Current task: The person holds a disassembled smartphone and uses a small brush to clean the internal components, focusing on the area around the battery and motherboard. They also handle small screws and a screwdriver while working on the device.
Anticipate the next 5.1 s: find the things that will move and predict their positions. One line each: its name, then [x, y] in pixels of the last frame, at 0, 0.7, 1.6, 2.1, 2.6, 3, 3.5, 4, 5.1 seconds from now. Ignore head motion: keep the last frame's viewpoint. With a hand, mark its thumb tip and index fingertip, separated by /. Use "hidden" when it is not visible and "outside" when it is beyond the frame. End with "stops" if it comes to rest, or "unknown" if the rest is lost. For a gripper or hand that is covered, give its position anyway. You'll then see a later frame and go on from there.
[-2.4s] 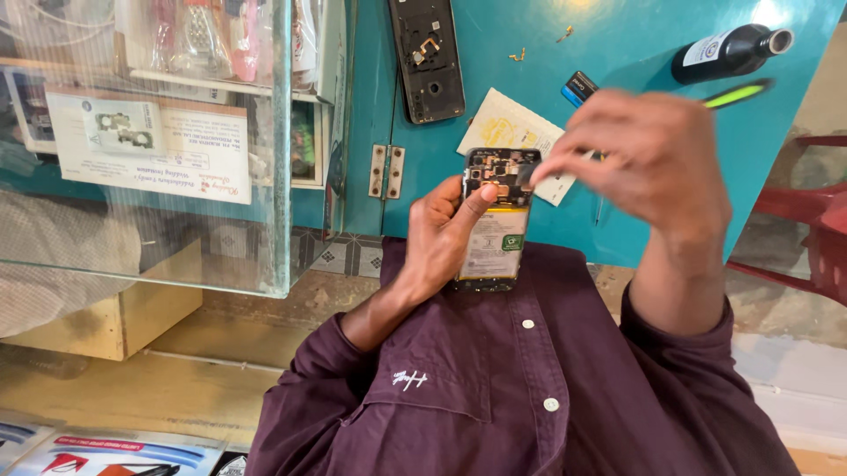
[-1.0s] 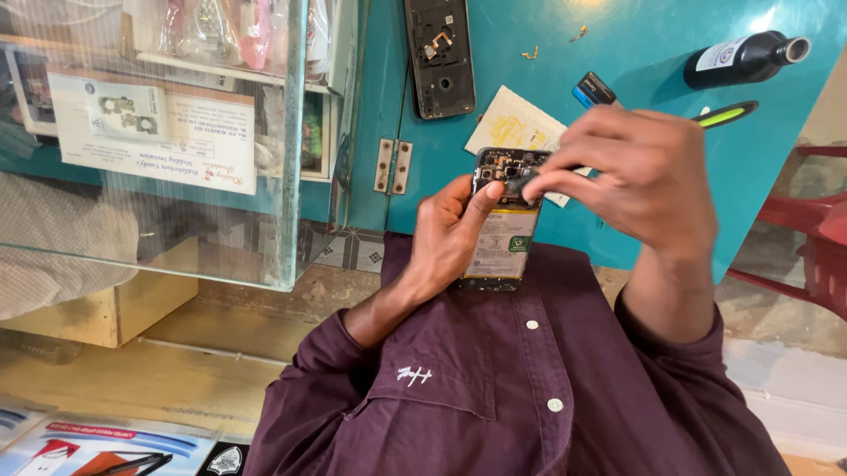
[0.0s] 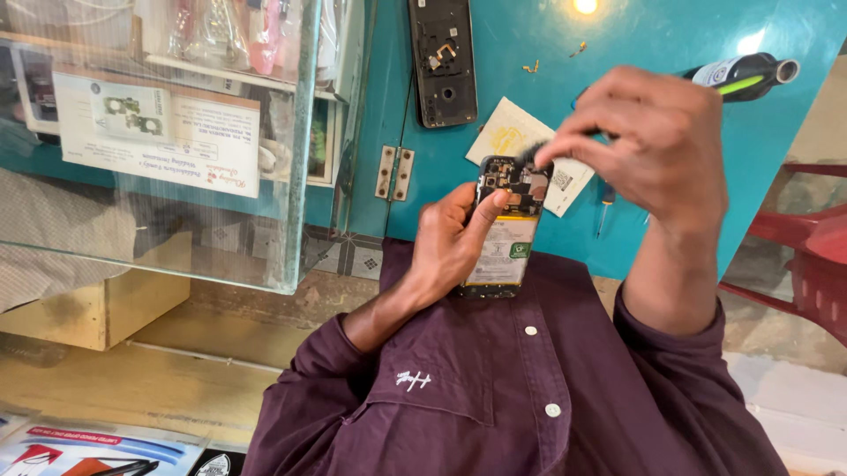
green and black toothbrush: [648, 116] [604, 174] [601, 181] [605, 192] [609, 195] [624, 190] [645, 187] [628, 179] [679, 115]
left hand: [504, 199]/[502, 202] [464, 181]/[482, 208] [477, 184]/[496, 204] [501, 212]/[504, 201] [500, 218]/[502, 206] [497, 218]/[505, 201] [491, 215]/[501, 198] [493, 205]/[503, 195] [502, 203]/[506, 199]
right hand: [538, 160]/[559, 144] [511, 204]/[529, 181] [511, 204]/[522, 188] [538, 200]/[559, 178] [530, 201]/[548, 180] [540, 199]/[556, 183] [558, 195]/[577, 175] [540, 208]/[556, 186] [558, 175]/[579, 152]

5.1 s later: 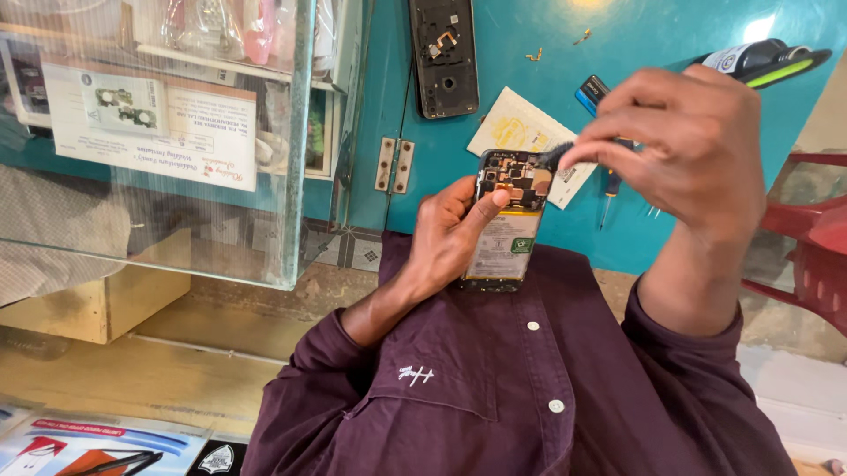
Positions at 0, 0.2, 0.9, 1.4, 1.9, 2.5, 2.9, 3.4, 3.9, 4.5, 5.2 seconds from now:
green and black toothbrush: [688, 106] [637, 126] [617, 172] [628, 127] [620, 123] [621, 116] [611, 116] [639, 66] [637, 66] [618, 97] [610, 161]
left hand: [503, 196]/[507, 192] [500, 194]/[506, 191] [497, 192]/[505, 189] [496, 192]/[505, 185] [505, 197]/[501, 199] [508, 200]/[501, 202] [507, 203]/[500, 202] [508, 199]/[495, 206] [508, 198]/[504, 195] [501, 193]/[502, 191] [479, 175]/[503, 189]
right hand: [562, 168]/[584, 145] [539, 174]/[561, 153] [532, 183]/[552, 163] [544, 142]/[561, 126] [531, 153]/[546, 134] [522, 161]/[544, 138] [517, 157]/[533, 141] [517, 171]/[539, 143] [521, 146]/[540, 125] [517, 161]/[535, 141] [593, 159]/[594, 149]

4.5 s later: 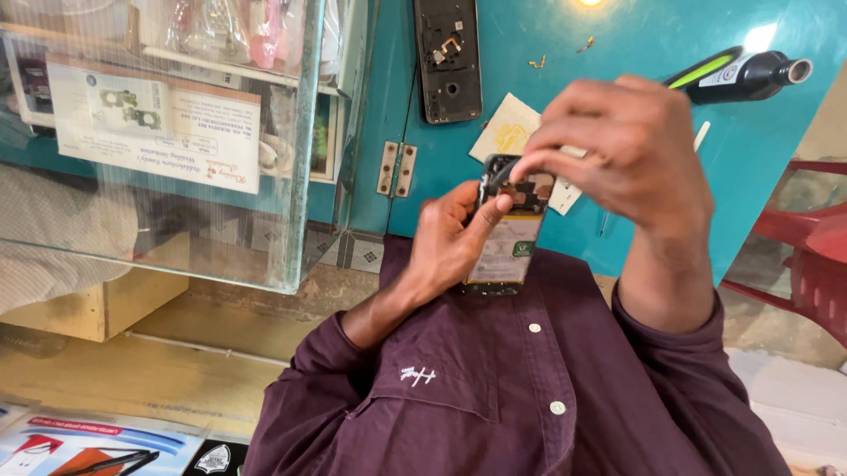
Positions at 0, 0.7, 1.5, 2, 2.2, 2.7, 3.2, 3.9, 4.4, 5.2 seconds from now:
opened smartphone with exposed battery: [510, 225] [500, 209] [505, 202] [515, 205] [524, 206] [535, 212] [535, 207] [530, 178] [553, 151] [554, 146]
green and black toothbrush: [622, 108] [614, 172] [610, 174] [605, 177] [631, 198] [626, 187] [608, 226] [604, 134] [612, 127] [612, 127]
left hand: [504, 200]/[504, 197] [483, 182]/[506, 195] [480, 174]/[504, 188] [503, 187]/[508, 191] [507, 187]/[507, 199] [505, 189]/[509, 195] [499, 177]/[506, 184] [482, 153]/[494, 149] [510, 154]/[517, 139] [489, 161]/[481, 130]
right hand: [520, 169]/[539, 149] [595, 167]/[596, 157] [588, 166]/[585, 156] [586, 166]/[584, 150] [594, 178]/[601, 158] [580, 185]/[581, 169] [576, 206]/[575, 187] [578, 148]/[599, 112] [509, 211]/[556, 134] [536, 195]/[566, 127]

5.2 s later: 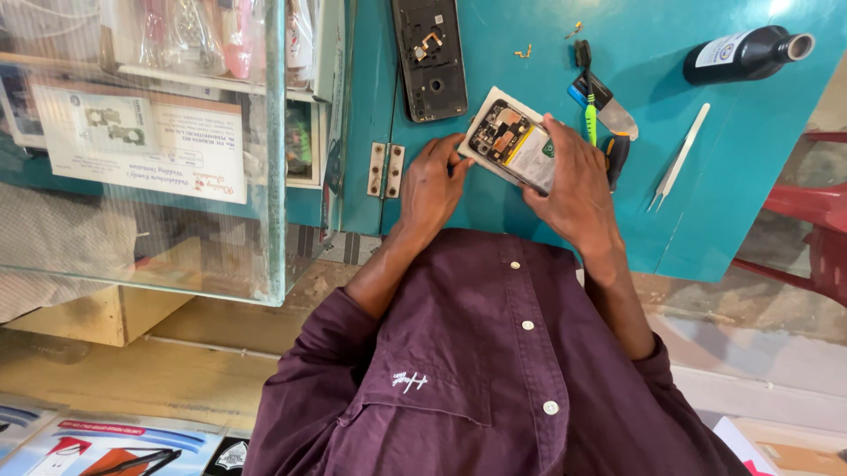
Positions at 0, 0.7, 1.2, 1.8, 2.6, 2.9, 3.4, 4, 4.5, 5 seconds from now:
small gold flex cable: [576, 29] [576, 29] [576, 29] [576, 29] [576, 29] [579, 38] [572, 38] [541, 165] [537, 196] [532, 201]
left hand: [475, 158]/[464, 127] [486, 145]/[479, 123] [487, 153]/[480, 131] [483, 156]/[478, 135] [484, 155]/[479, 132] [484, 149]/[479, 128] [482, 148]/[478, 122] [540, 177]/[549, 165] [538, 197]/[544, 191] [533, 200]/[531, 193]
right hand: [526, 189]/[551, 119] [520, 181]/[566, 128] [518, 190]/[564, 140] [513, 196]/[564, 142] [572, 115]/[594, 90] [598, 30]/[606, 27] [587, 33]/[600, 30] [557, 188]/[568, 176] [557, 210]/[556, 199] [545, 207]/[551, 200]

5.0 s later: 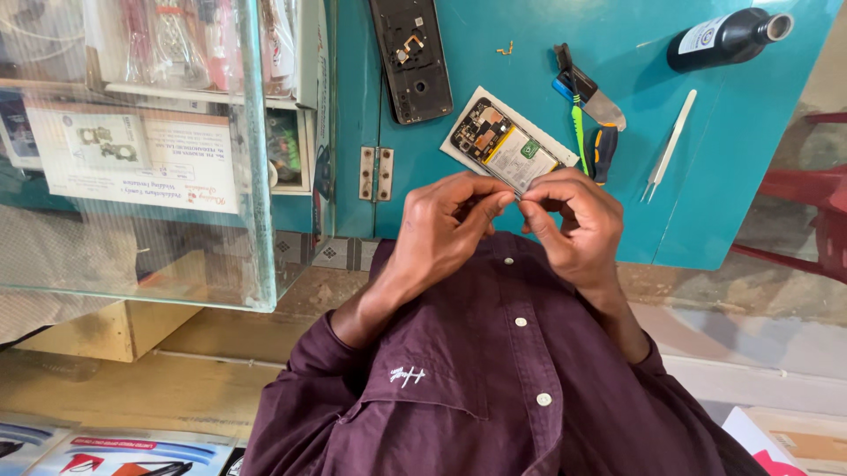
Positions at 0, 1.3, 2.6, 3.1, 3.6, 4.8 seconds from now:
small gold flex cable: [516, 198] [522, 283] [484, 177] [491, 181] [469, 164] [489, 164]
left hand: [507, 197]/[505, 190] [514, 306]/[534, 264] [474, 165]/[489, 175] [484, 179]/[487, 175] [462, 158]/[468, 153] [475, 169]/[486, 157]
right hand: [521, 203]/[527, 196] [526, 266]/[542, 277] [495, 186]/[490, 190] [498, 187]/[492, 189] [504, 147]/[506, 143] [525, 147]/[518, 144]

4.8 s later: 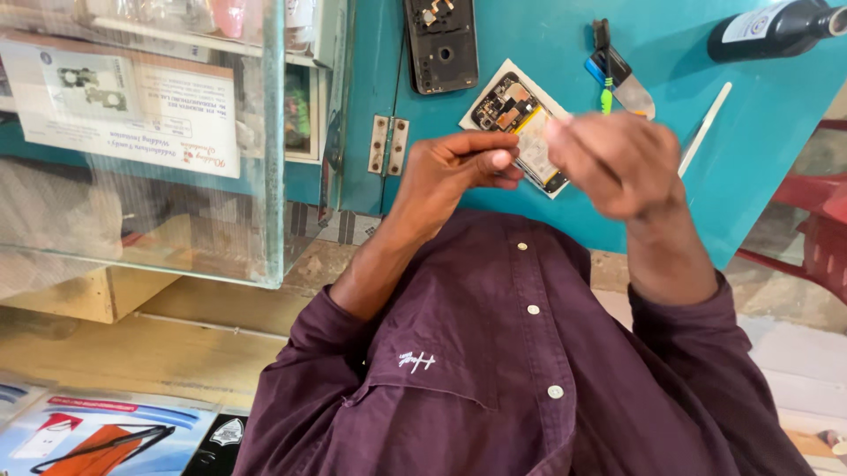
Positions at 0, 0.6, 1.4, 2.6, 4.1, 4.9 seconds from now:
small gold flex cable: [517, 148] [524, 198] [527, 210] [515, 189] [526, 182] [535, 184]
left hand: [499, 153]/[510, 141] [508, 193]/[520, 193] [519, 207]/[525, 202] [510, 178]/[514, 178] [517, 183]/[516, 180] [525, 191]/[527, 180]
right hand: [557, 133]/[553, 129] [564, 187]/[567, 181] [550, 191]/[546, 196] [526, 196]/[521, 194] [546, 189]/[535, 189] [544, 182]/[540, 189]

